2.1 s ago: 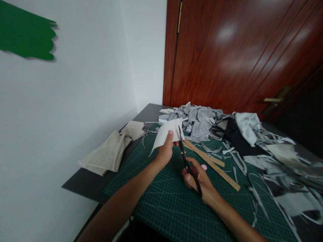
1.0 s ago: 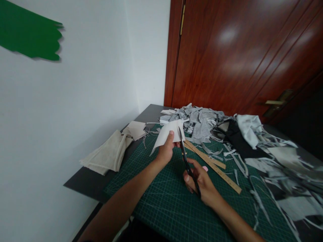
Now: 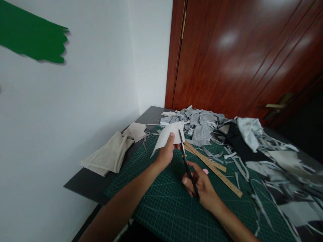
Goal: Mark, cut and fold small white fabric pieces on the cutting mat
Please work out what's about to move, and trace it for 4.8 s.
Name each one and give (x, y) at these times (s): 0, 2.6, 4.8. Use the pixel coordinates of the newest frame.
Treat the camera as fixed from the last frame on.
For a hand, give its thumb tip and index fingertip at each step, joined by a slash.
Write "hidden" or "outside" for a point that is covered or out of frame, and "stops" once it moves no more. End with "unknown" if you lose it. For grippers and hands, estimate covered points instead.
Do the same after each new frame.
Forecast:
white rectangular fabric piece: (168, 135) (175, 144) hidden
black scissors: (186, 163) (193, 161) (194, 158)
left hand: (173, 133)/(178, 140) (183, 143)/(185, 154) unknown
right hand: (182, 177)/(182, 164) (189, 169)/(187, 161) (188, 168)/(189, 160)

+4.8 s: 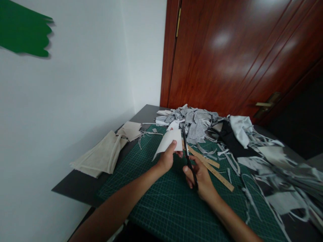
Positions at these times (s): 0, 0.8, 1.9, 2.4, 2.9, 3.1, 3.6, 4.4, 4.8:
white rectangular fabric piece: hidden (172, 141) (185, 149) (192, 145) (192, 145) (192, 144) (193, 150) (192, 155) (190, 166)
black scissors: (188, 157) (217, 148) (223, 154) stops
right hand: (182, 167)/(184, 159) (218, 159)/(218, 150) (200, 151)/(198, 155) (207, 148)/(206, 152) (208, 148)/(206, 151) (208, 147)/(205, 151) (191, 156)/(188, 155) (200, 155)/(199, 147) (194, 155)/(195, 158)

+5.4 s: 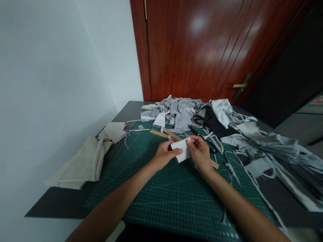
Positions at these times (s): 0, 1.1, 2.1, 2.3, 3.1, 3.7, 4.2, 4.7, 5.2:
white rectangular fabric piece: (182, 150) (179, 146) (177, 144) (171, 149) (167, 167) (175, 169) (167, 170) (167, 180) (168, 180)
wooden ruler: (178, 139) (178, 139) (178, 139) (178, 139) (178, 139) (185, 144) (189, 137) (168, 161) (170, 168)
left hand: (184, 150)/(178, 148) (181, 146)/(178, 143) (177, 142)/(174, 139) (159, 131)/(173, 138) (163, 143)/(158, 142) (176, 165)/(175, 155) (188, 196)/(178, 167) (185, 203)/(179, 184) (179, 194)/(171, 180)
right hand: (187, 140)/(189, 138) (187, 140)/(191, 138) (188, 140)/(183, 145) (186, 143)/(180, 149) (184, 163)/(188, 166) (192, 150)/(192, 148) (197, 144)/(194, 142) (174, 165)/(181, 172) (178, 166)/(186, 173)

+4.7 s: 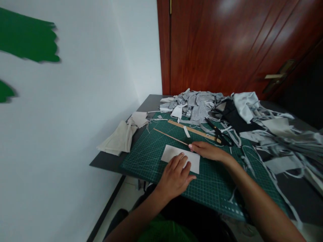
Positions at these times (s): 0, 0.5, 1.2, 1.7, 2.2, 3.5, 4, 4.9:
left hand: (195, 177)/(191, 162) (190, 170)/(184, 160) (187, 168)/(185, 159) stops
right hand: (188, 147)/(193, 154) (191, 149)/(198, 156) (188, 157)/(195, 155) stops

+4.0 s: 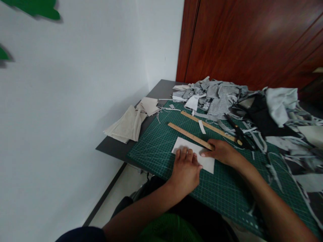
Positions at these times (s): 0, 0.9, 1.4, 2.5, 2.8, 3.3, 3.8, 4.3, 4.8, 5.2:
wooden ruler: (200, 141) (200, 142) (201, 143) (209, 133) (198, 142) (195, 148) (196, 150) (194, 152) (194, 153) (193, 157)
left hand: (202, 167)/(196, 156) (200, 168)/(197, 155) (202, 173)/(204, 158) (212, 189)/(205, 159) (213, 191)/(204, 159) (209, 185)/(199, 158) (204, 178)/(196, 160) (205, 184)/(197, 161) (211, 193)/(199, 155) (210, 187)/(198, 157)
right hand: (201, 153)/(210, 152) (201, 153)/(210, 152) (201, 152)/(208, 150) (209, 138)/(214, 145) (203, 144)/(204, 150) (199, 151)/(200, 154) (199, 153)/(198, 154) (201, 156)/(192, 152) (201, 151)/(193, 150) (201, 150)/(194, 150)

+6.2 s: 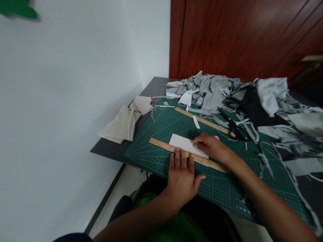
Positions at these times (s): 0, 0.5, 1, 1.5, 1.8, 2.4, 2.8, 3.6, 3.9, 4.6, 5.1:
right hand: (195, 145)/(191, 146) (195, 143)/(194, 142) (196, 143)/(197, 143) stops

